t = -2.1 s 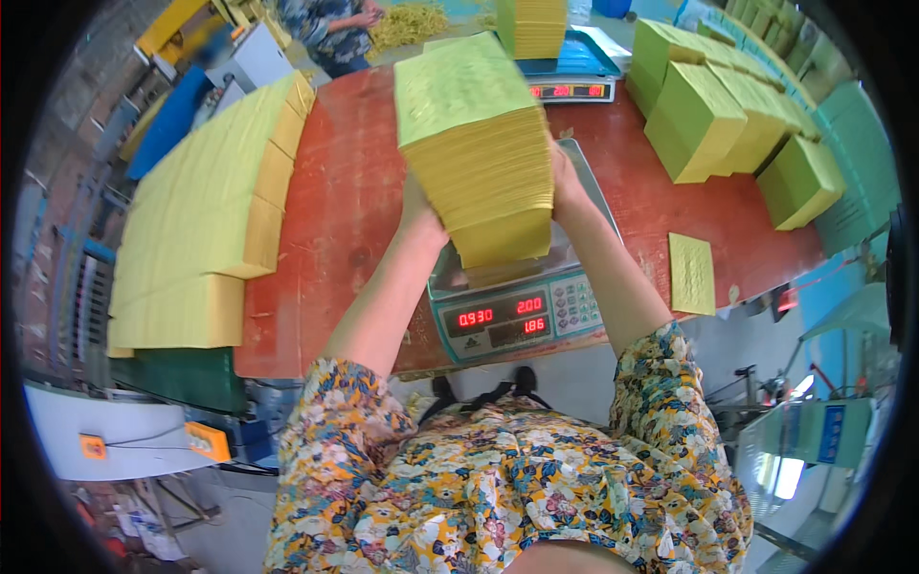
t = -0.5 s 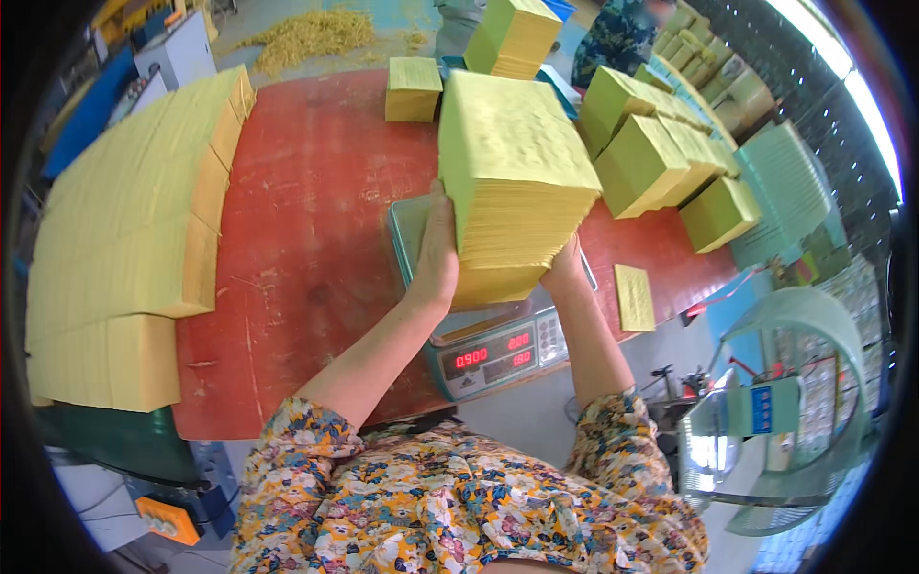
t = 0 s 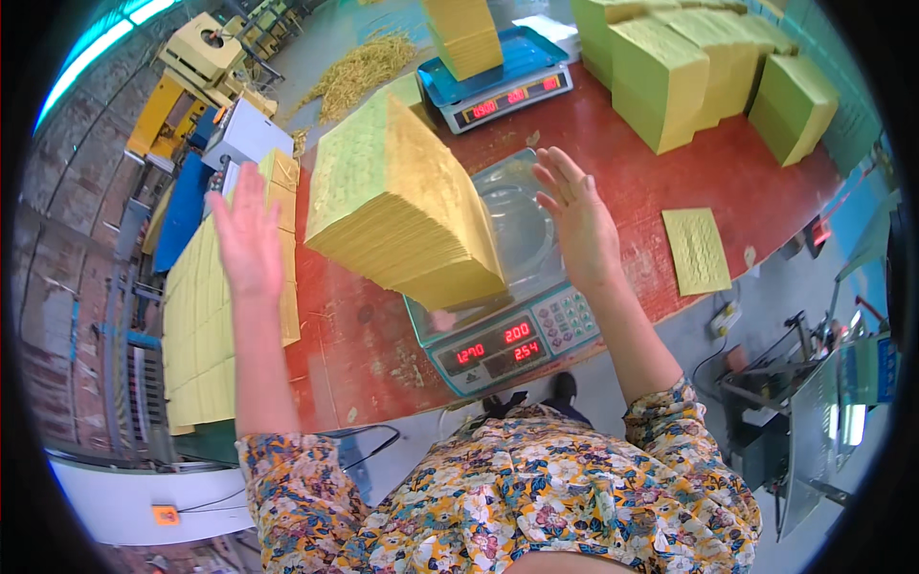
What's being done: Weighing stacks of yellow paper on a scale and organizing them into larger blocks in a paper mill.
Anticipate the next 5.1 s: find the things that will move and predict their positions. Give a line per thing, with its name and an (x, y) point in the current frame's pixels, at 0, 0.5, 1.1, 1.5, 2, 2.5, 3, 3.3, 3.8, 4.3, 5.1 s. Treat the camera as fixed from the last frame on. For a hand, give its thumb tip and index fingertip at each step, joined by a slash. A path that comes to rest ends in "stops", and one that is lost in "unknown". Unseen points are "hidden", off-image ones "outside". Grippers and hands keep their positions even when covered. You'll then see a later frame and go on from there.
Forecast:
tall yellow paper stack: (402, 208) (402, 208) (411, 221) (411, 271) (356, 342) (346, 365) (332, 360) (332, 344) (327, 353) (334, 336) (329, 353)
left hand: (206, 197)/(249, 166) (246, 93)/(272, 81) (382, 140)/(373, 120) (387, 188)/(395, 158) (263, 332)/(266, 296) (282, 397)/(296, 373) (287, 388)/(301, 374) (321, 401)/(310, 378) (260, 414)/(275, 378) (314, 400)/(293, 382) (266, 370)/(266, 347)
right hand: (585, 174)/(552, 152) (642, 230)/(612, 207) (563, 310)/(532, 305) (509, 372)/(487, 365) (417, 382)/(430, 367) (369, 347)/(373, 333) (335, 329)/(343, 322) (361, 321)/(357, 304) (377, 306)/(373, 291) (372, 335)/(378, 314) (348, 308)/(349, 285)

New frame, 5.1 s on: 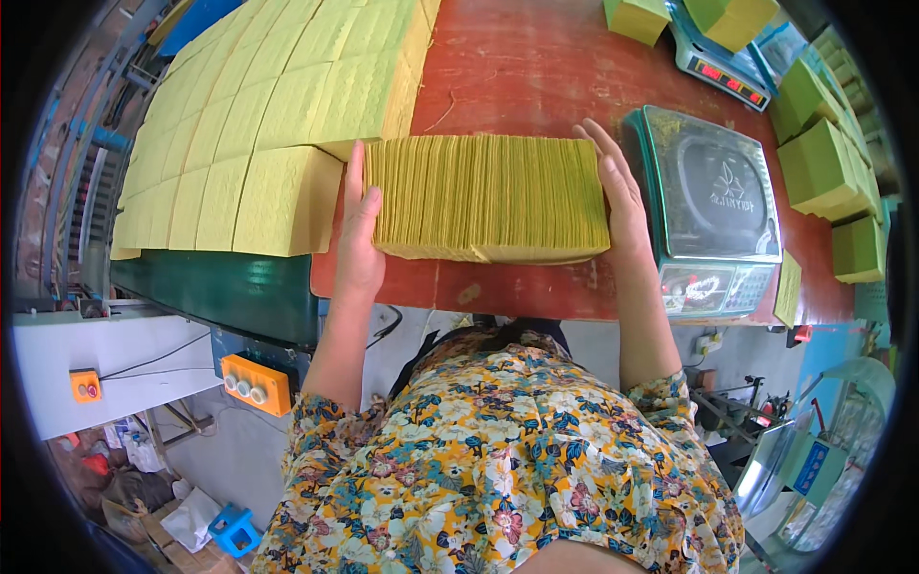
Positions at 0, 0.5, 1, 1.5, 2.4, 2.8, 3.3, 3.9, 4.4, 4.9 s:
tall yellow paper stack: (485, 198) (524, 197) (503, 187) (484, 234) (474, 234) (474, 234) (481, 229) (461, 228) (569, 130) (676, 113)
left hand: (369, 186)/(362, 148) (441, 203)/(412, 152) (407, 218)/(413, 195) (387, 206)/(402, 229) (348, 212)/(394, 197) (337, 217)/(379, 201) (378, 220)/(411, 209) (344, 240)/(366, 225) (462, 54)/(481, 13) (688, 40)/(671, 23)
right hand: (607, 157)/(587, 129) (641, 163)/(628, 129) (606, 196)/(587, 181) (576, 189)/(558, 205) (606, 231)/(584, 206) (614, 234)/(596, 214) (574, 224)/(557, 208) (573, 221)/(555, 206) (681, 177)/(647, 154) (728, 150)/(706, 146)

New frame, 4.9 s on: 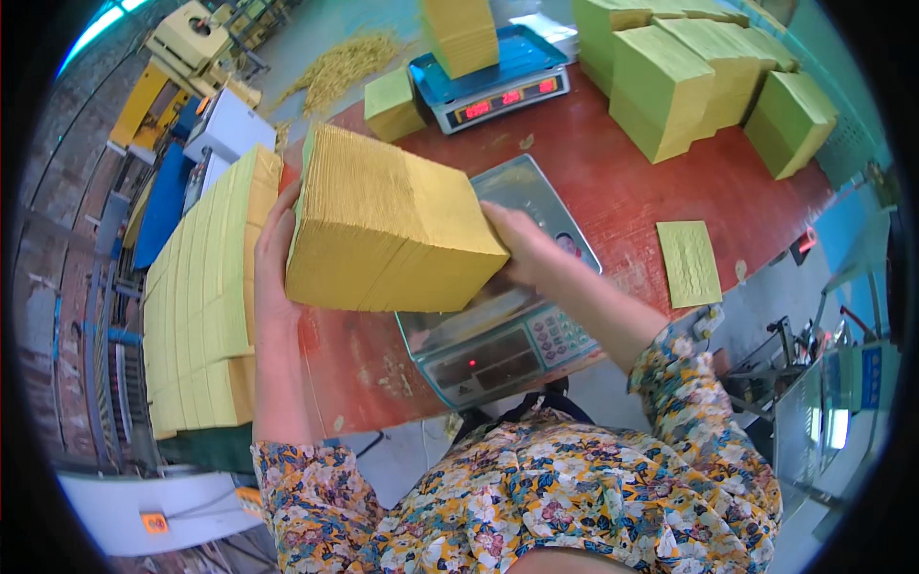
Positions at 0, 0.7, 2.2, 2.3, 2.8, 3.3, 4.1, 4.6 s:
tall yellow paper stack: (385, 230) (416, 222) (414, 221) (417, 216) (431, 254) (445, 250) (670, 178) (735, 136)
left hand: (291, 216)/(305, 188) (322, 155)/(335, 130) (302, 181)/(336, 177) (315, 168)/(349, 168) (363, 222)/(376, 214) (369, 211)/(397, 217) (652, 136)/(651, 145) (749, 105)/(741, 121)
right hand: (476, 204)/(459, 215) (626, 281)/(608, 277) (569, 266)/(552, 258) (546, 212)/(525, 207) (497, 203)/(482, 207) (556, 330)/(536, 329) (734, 228)/(715, 216) (771, 189)/(760, 183)

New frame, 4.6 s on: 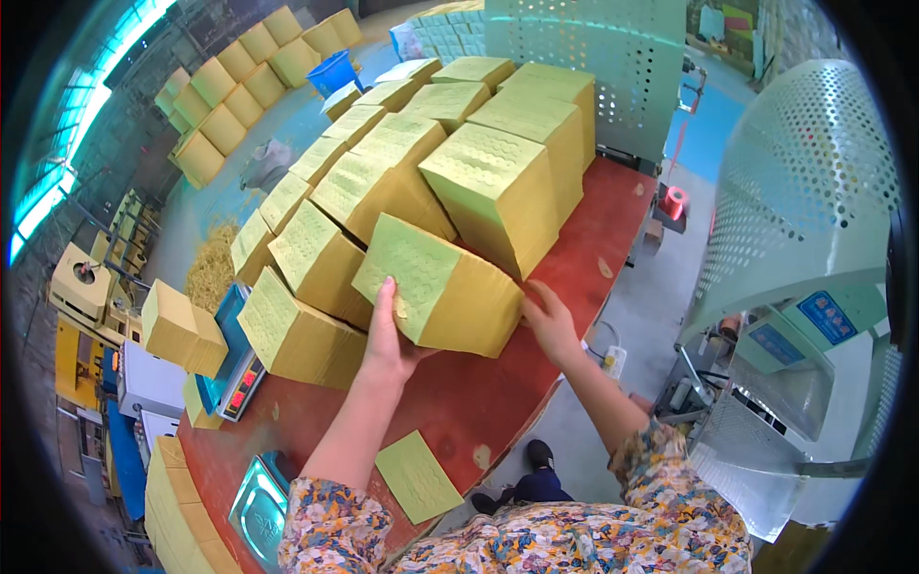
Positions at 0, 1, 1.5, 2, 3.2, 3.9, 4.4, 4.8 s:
tall yellow paper stack: (435, 287) (441, 252) (403, 307) stops
yellow paper stack: hidden hidden (213, 561) (213, 561) outside outside outside outside
left hand: (388, 280)/(419, 279) (426, 276)/(412, 258) outside outside outside outside outside outside
right hand: (524, 300)/(516, 293) (521, 331)/(515, 331) (342, 547)/(340, 552) outside outside outside outside outside

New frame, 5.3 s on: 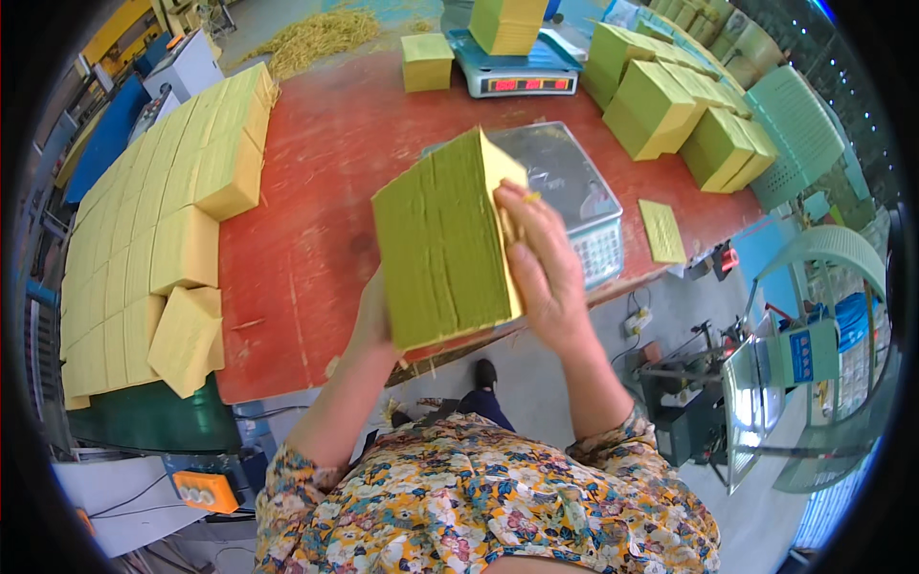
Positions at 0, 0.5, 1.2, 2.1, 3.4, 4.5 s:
yellow paper stack: (448, 241) (505, 158) (514, 156) stops
yellow paper stack: (227, 175) (227, 175) (227, 175) (227, 175) (329, 339) (442, 207)
left hand: (401, 255)/(424, 241) (446, 192)/(445, 185) (461, 202)/(458, 208) (219, 215)/(186, 179) (303, 393)/(305, 380) (365, 222)/(392, 207)
right hand: (514, 248)/(506, 200) (530, 142)/(518, 116) (512, 184)/(512, 176) (282, 317)/(269, 290) (367, 342)/(366, 302) (516, 201)/(497, 183)

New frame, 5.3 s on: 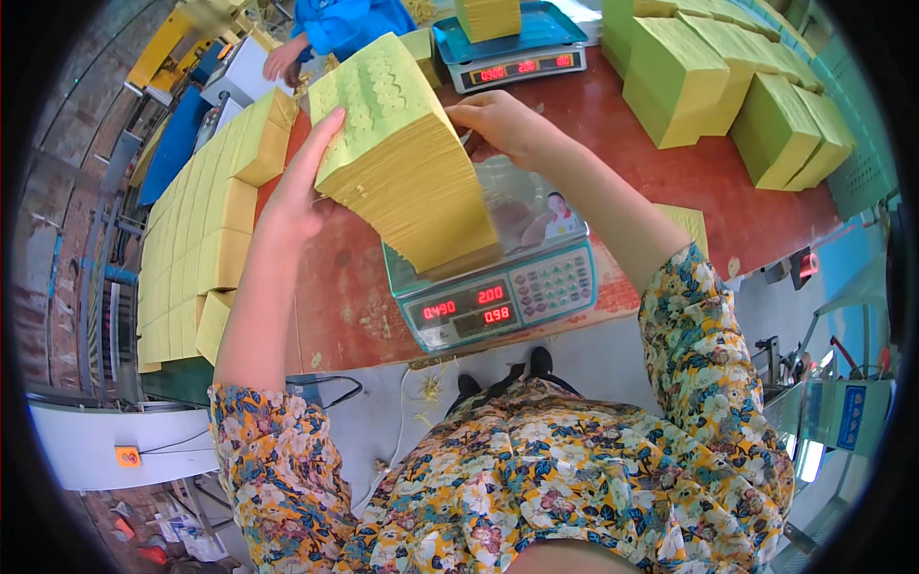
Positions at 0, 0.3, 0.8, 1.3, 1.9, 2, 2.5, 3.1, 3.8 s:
yellow paper stack: (438, 222) (438, 222) (422, 212) (421, 224) (443, 207) stops
yellow paper stack: (385, 132) (372, 135) (348, 142) (362, 133) (399, 112) stops
left hand: (337, 111)/(356, 118) (314, 121)/(341, 125) (268, 168)/(294, 159) (331, 170)/(352, 157) (303, 229)/(317, 207) (301, 273)/(302, 253) (319, 336)/(314, 322) (320, 258)/(323, 248) (321, 261)/(331, 254)
right hand: (444, 115)/(442, 131) (426, 113)/(430, 130) (497, 104)/(488, 101) (432, 111)/(424, 104) (618, 164)/(589, 149) (597, 246)/(569, 243) (385, 322)/(375, 323) (450, 322)/(436, 325) (627, 243)/(612, 243)

